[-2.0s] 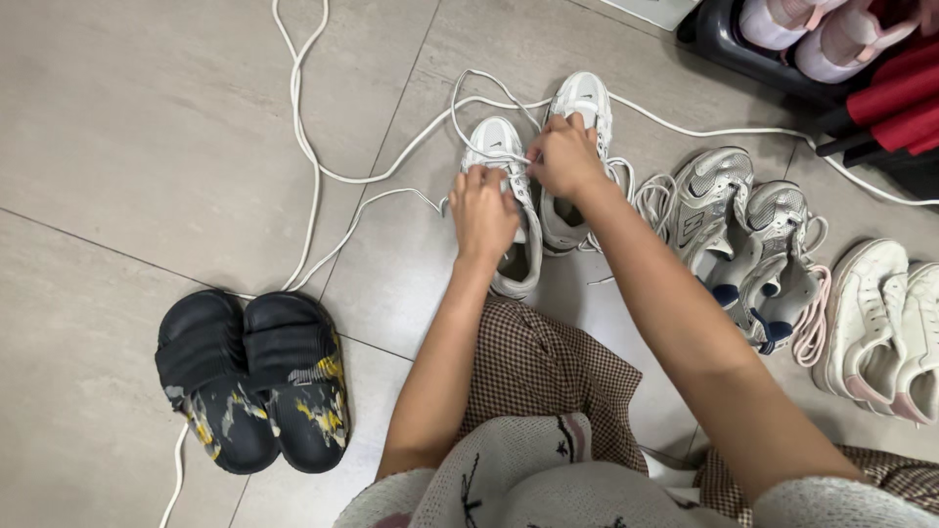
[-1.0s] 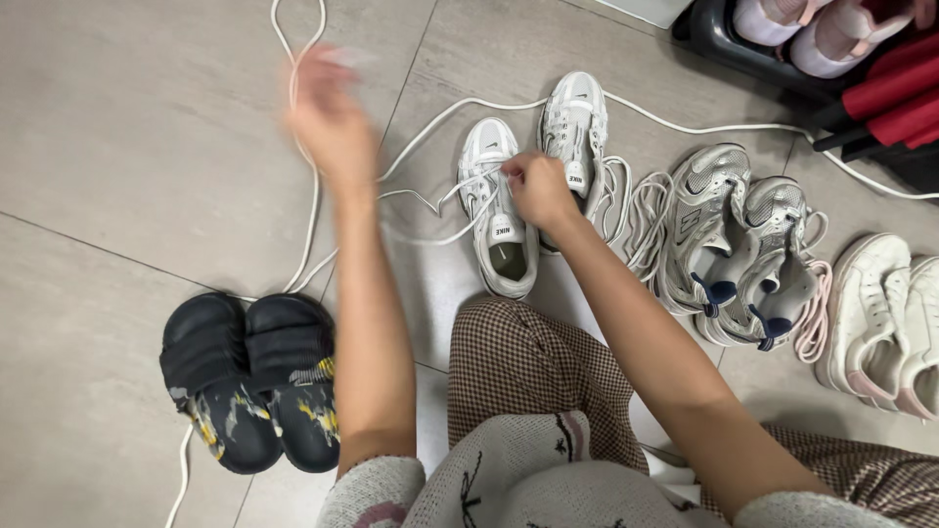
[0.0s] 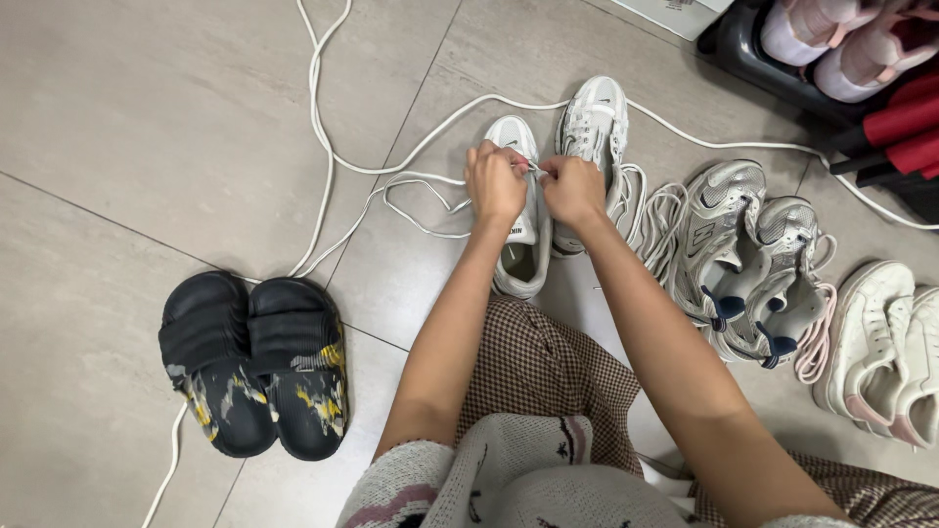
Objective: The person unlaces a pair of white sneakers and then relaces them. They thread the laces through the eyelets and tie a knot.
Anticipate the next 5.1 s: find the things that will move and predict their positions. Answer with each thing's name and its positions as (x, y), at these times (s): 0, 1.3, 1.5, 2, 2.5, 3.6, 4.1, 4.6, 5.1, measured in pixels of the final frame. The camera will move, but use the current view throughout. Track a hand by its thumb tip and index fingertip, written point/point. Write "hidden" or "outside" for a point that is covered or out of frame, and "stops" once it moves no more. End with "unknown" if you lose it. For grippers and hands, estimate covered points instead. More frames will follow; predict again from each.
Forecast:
white shoelace: (440, 191) (444, 189) (445, 188) (507, 172) (531, 173) stops
left hand: (523, 167)/(523, 164) (524, 168)/(524, 167) (519, 172)/(525, 157) (540, 211)/(531, 174) (538, 213)/(529, 178) (553, 210)/(532, 189) (515, 196)/(520, 166) (514, 196)/(489, 171) (521, 194)/(505, 177)
right hand: (544, 178)/(543, 167) (547, 172)/(540, 170) (543, 168)/(542, 169) (603, 121)/(598, 125) (893, 37)/(892, 21) (592, 214)/(591, 202) (551, 189)/(537, 169) (636, 137)/(619, 144) (798, 75)/(791, 59)

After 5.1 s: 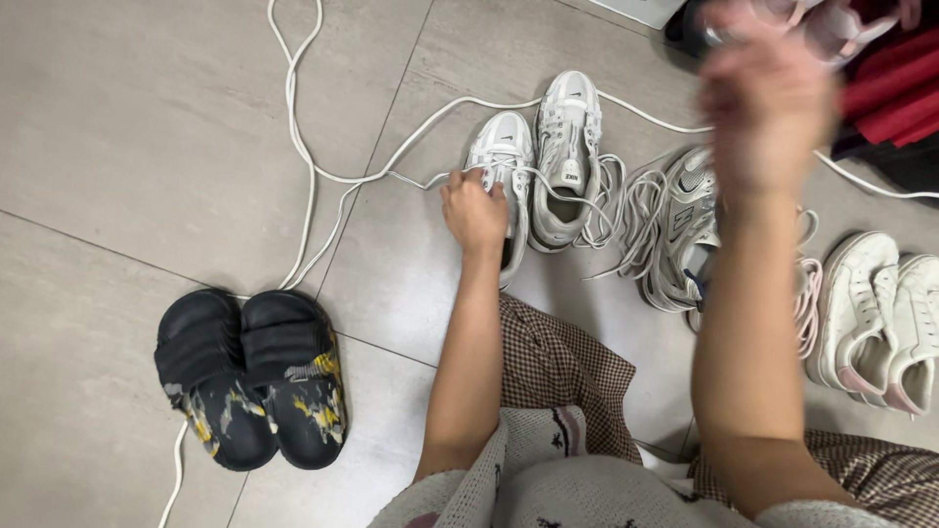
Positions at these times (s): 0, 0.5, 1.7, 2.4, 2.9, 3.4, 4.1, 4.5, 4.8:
left hand: (497, 189)/(480, 174) (468, 175)/(461, 142) (486, 177)/(484, 168) (482, 172)/(483, 164) (491, 196)/(483, 165) (502, 170)/(480, 170) (500, 182)/(483, 173) stops
right hand: (733, 50)/(725, 35) (562, 145)/(558, 144) (528, 140)/(528, 133) (514, 168)/(515, 166) (520, 162)/(522, 160) (521, 150)/(522, 146) (542, 107)/(539, 103) (511, 157)/(504, 157) (502, 160)/(497, 160)

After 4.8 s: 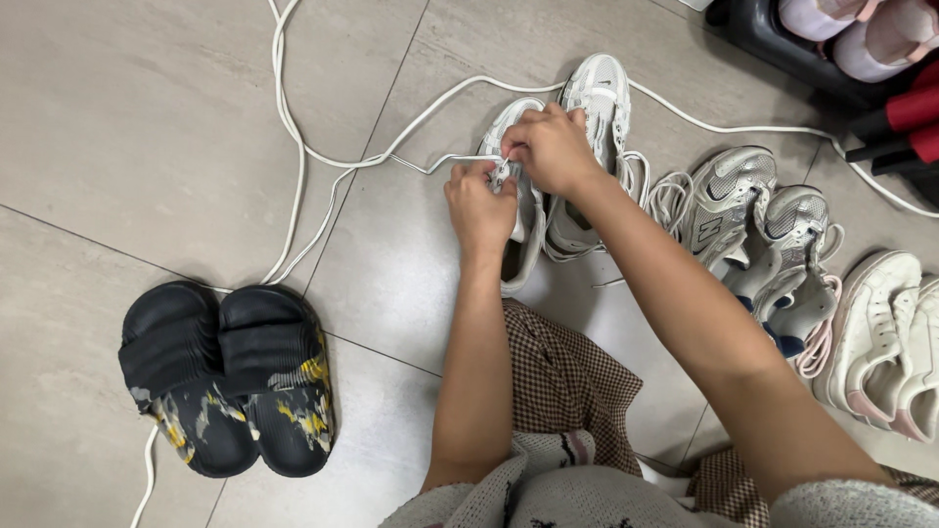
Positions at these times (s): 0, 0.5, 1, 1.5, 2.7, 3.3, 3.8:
white shoelace: (500, 160) (502, 162) (498, 165) (511, 158) (515, 160) (476, 160) (501, 162)
left hand: (511, 181)/(492, 165) (514, 183)/(491, 173) (507, 185)/(490, 172) (505, 168)/(491, 178) (485, 176)/(479, 174) (348, 182)/(362, 194) (472, 183)/(455, 175)
right hand: (515, 156)/(509, 156) (512, 161)/(505, 156) (514, 167)/(502, 163) (540, 146)/(527, 127) (538, 213)/(533, 195) (541, 213)/(537, 198) (554, 217)/(568, 200)

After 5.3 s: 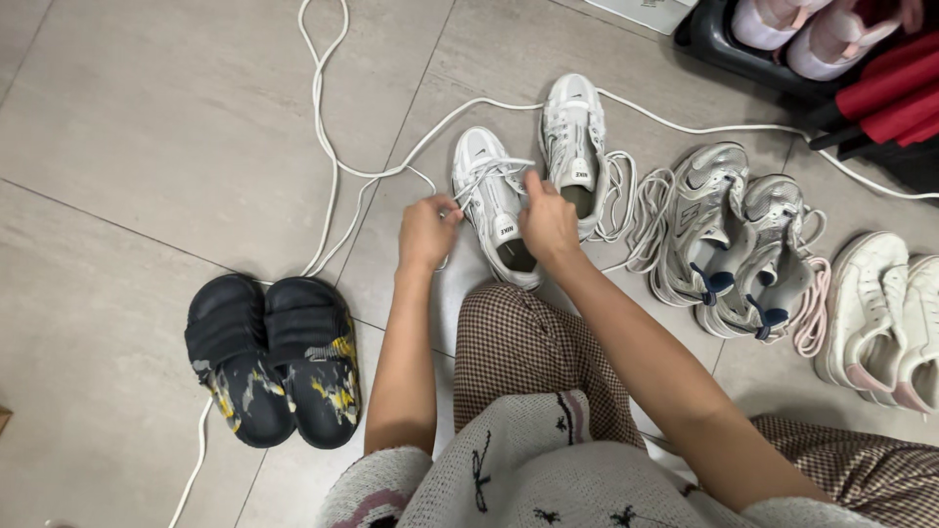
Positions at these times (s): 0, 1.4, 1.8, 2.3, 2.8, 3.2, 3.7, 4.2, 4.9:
white shoelace: (481, 176) (429, 163) (425, 234) (417, 252) (416, 250) (446, 187) (432, 171) (452, 184) (451, 186)
left hand: (457, 215)/(452, 210) (101, 153)/(139, 168) (206, 170)/(223, 175) (416, 328)/(413, 311) (413, 310)/(409, 308) (452, 169)/(454, 157) (520, 135)/(518, 133) (519, 176)/(512, 182) (527, 182)/(520, 185)
right hand: (529, 210)/(529, 184) (534, 205)/(543, 180) (536, 205)/(541, 181) (529, 207)/(540, 181) (528, 223)/(540, 183) (525, 228)/(537, 196) (526, 154)/(531, 140) (519, 156)/(519, 149) (513, 156)/(516, 149)

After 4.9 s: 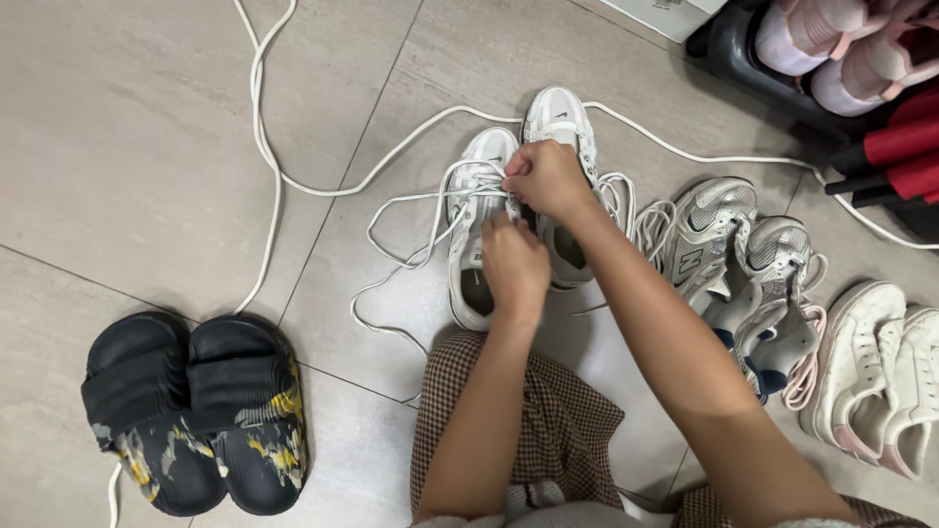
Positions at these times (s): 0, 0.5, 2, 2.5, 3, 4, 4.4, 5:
white shoelace: (433, 213) (431, 212) (387, 227) (391, 224) (412, 210) (454, 189) (454, 190) (461, 181)
left hand: (521, 222)/(512, 222) (521, 221)/(514, 224) (460, 223)/(443, 229) (460, 228)/(448, 227) (460, 230)/(451, 232) (460, 229)/(450, 224) (479, 210)/(466, 199) (474, 197)/(469, 185)
right hand: (506, 185)/(509, 177) (507, 182)/(510, 175) (472, 192)/(466, 185) (478, 188)/(470, 185) (472, 194)/(467, 192) (547, 153)/(532, 145) (490, 187)/(481, 173) (495, 185)/(486, 184)

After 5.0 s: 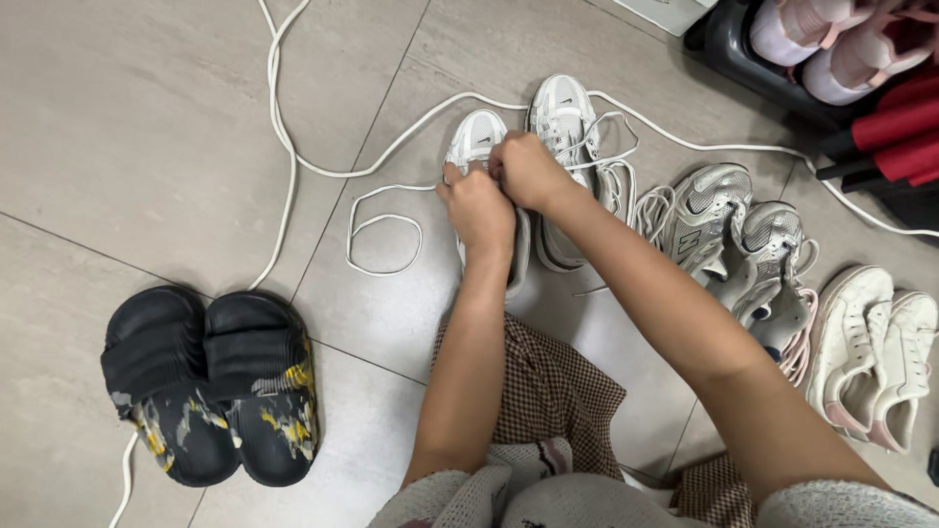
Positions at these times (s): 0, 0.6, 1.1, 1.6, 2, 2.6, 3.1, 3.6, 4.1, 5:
white shoelace: (472, 167) (480, 159) (483, 163) (485, 164) (479, 168) (468, 174) (467, 181) (468, 180) (466, 180) (458, 193)
left hand: (486, 181)/(480, 170) (492, 178)/(484, 177) (481, 186)/(478, 167) (482, 184)/(476, 174) (480, 178)/(469, 159) (479, 195)/(462, 187) (479, 195)/(460, 188) (478, 195)/(462, 186) (478, 194)/(462, 183) (443, 203)/(448, 207)
right hand: (505, 171)/(497, 170) (498, 167)/(500, 152) (498, 164)/(509, 156) (495, 166)/(503, 157) (482, 173)/(483, 165) (484, 165)/(477, 156) (482, 172)/(476, 169) (481, 176)/(475, 170) (481, 168)/(470, 163) (482, 193)/(489, 195)

